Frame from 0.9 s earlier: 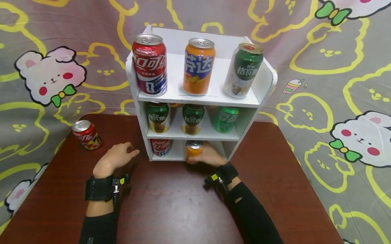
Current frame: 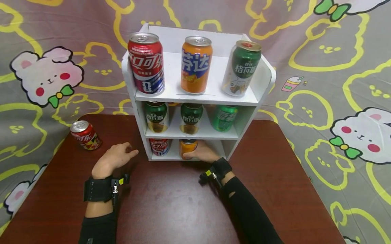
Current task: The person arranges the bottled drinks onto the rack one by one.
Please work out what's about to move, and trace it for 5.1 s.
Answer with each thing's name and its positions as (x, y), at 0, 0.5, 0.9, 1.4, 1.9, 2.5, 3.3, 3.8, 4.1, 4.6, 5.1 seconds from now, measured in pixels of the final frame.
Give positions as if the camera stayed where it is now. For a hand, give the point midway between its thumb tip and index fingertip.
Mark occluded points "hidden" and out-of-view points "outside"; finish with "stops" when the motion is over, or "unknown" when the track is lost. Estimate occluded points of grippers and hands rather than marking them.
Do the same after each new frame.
right hand: (182, 149) (181, 149) (182, 147) (183, 145) (184, 142) (182, 142) (183, 148) (184, 145) (184, 143) (184, 142) (184, 140)

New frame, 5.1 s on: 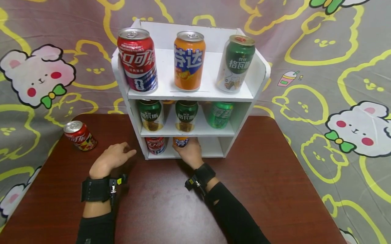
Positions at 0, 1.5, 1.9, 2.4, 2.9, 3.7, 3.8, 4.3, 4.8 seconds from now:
red Coca-Cola can: (80, 136) (80, 136) (80, 136) (80, 135) (79, 135) (80, 138) (81, 139) (97, 147) (117, 160)
left hand: (132, 150) (123, 155) (99, 158) (76, 136) (76, 129) (78, 130) (80, 131) (97, 140) (121, 155)
right hand: (180, 138) (211, 165) (224, 166) (232, 166) (237, 166) (244, 167) stops

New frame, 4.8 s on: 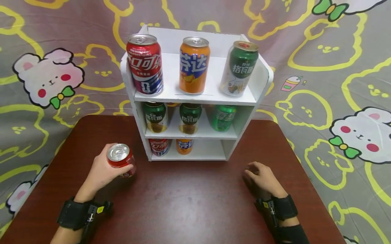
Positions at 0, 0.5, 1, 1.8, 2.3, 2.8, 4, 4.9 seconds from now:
red Coca-Cola can: (122, 160) (157, 168) (189, 169) (209, 155) (211, 150) (214, 147) stops
left hand: (125, 156) (162, 166) (195, 169) (213, 155) (214, 149) (217, 145) stops

